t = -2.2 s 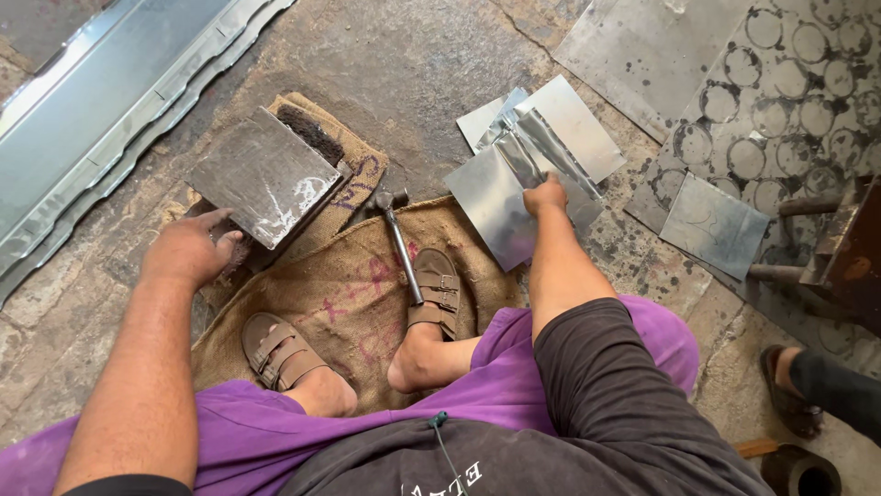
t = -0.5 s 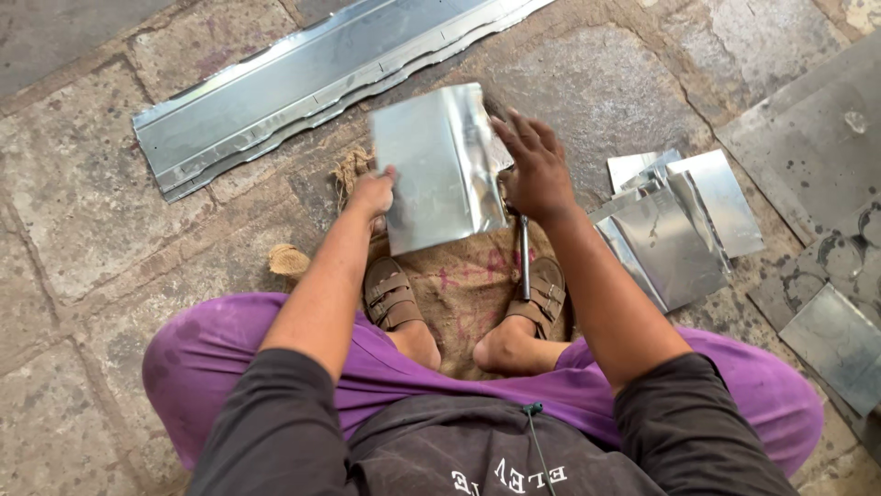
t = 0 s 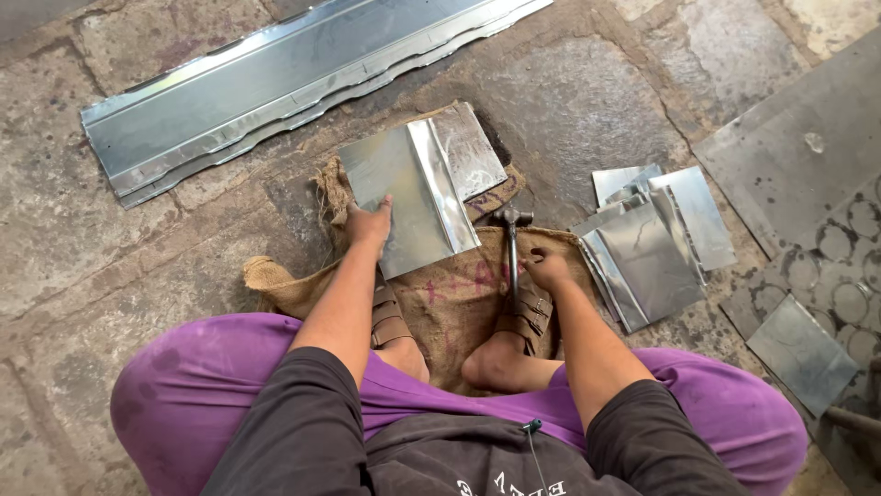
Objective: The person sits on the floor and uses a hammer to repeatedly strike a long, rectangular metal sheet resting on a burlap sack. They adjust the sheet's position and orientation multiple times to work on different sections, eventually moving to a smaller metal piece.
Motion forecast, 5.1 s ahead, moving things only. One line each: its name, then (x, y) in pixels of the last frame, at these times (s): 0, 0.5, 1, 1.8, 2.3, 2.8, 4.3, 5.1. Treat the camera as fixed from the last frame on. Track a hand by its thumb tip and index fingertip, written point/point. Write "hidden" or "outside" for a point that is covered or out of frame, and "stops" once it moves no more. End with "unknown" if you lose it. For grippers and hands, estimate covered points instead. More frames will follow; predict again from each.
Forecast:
small metal sheet with a folded ridge: (409, 196) (422, 207) (432, 199) (446, 202) (444, 200) (444, 203) (440, 200) (438, 191)
hammer with a metal handle: (512, 254) (520, 242) (543, 215) (522, 148) (790, 132) (610, 49) (785, 66) (810, 186)
left hand: (389, 193)/(348, 199) (403, 194)/(374, 206) (410, 192)/(378, 199) (422, 192)/(384, 169) (418, 193)/(386, 171) (416, 191)/(385, 169) (415, 190)/(390, 166) (404, 183)/(381, 167)
right hand: (521, 257)/(533, 246) (505, 257)/(519, 249) (538, 228)/(539, 231) (520, 175)/(520, 190) (791, 180)/(741, 111) (605, 128)/(594, 118) (755, 127)/(688, 115) (783, 214)/(715, 164)

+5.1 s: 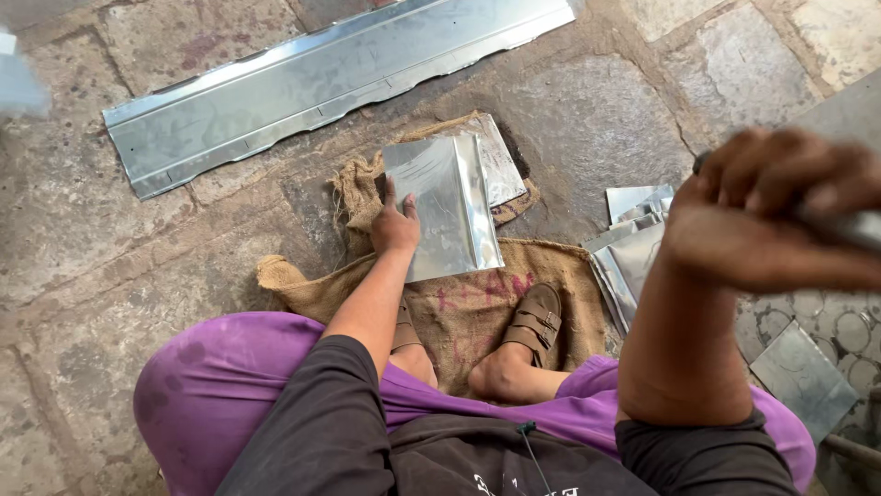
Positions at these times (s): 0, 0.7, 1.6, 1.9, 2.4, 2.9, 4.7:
small metal sheet with a folded ridge: (443, 208) (444, 208) (445, 196) (442, 198) (444, 198) (443, 195) (437, 174)
hammer with a metal handle: (843, 227) (842, 246) (571, 174) (564, 105) (516, 186) (762, 266) (702, 75)
left hand: (410, 198)/(388, 181) (410, 193)/(384, 177) (416, 191)/(369, 170) (413, 189)/(365, 170) (414, 185)/(367, 165) (412, 190)/(380, 171) (404, 177)/(379, 183)
right hand: (791, 250)/(726, 199) (801, 218)/(722, 201) (534, 199)/(531, 208) (557, 157)/(559, 189) (516, 212)/(515, 228) (680, 225)/(630, 185) (667, 155)/(632, 179)

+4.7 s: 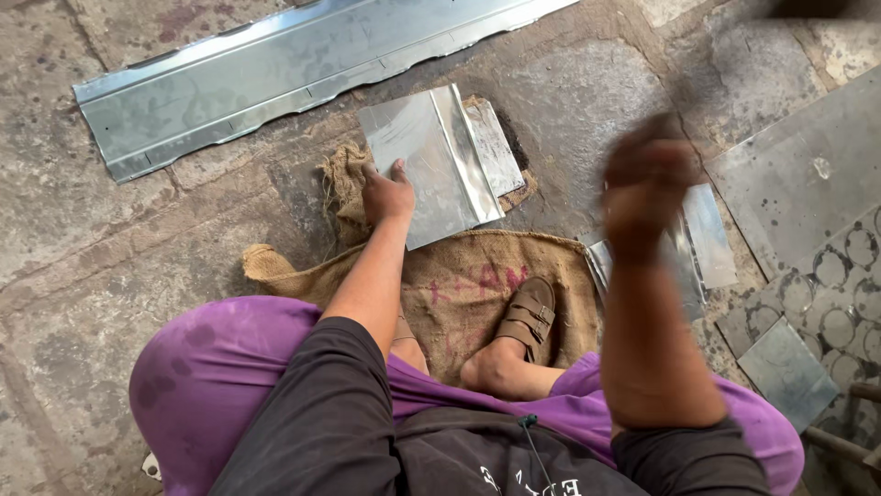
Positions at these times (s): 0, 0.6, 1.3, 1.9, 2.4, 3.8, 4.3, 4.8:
small metal sheet with a folded ridge: (431, 165) (430, 169) (432, 163) (425, 158) (425, 153) (413, 160) stops
hammer with a metal handle: (709, 76) (610, 93) (716, 94) (508, 166) (559, 200) (491, 227) (725, 334) (778, 193)
left hand: (397, 167)/(371, 173) (406, 169)/(376, 167) (411, 167)/(382, 164) (406, 160)/(364, 147) (416, 173)/(374, 163) (402, 172)/(363, 169) stops
right hand: (670, 156)/(633, 178) (613, 163)/(583, 183) (657, 181)/(635, 169) (517, 210)/(515, 227) (528, 216)/(520, 232) (506, 233)/(504, 233) (596, 255)/(587, 235) (677, 242)/(676, 204)

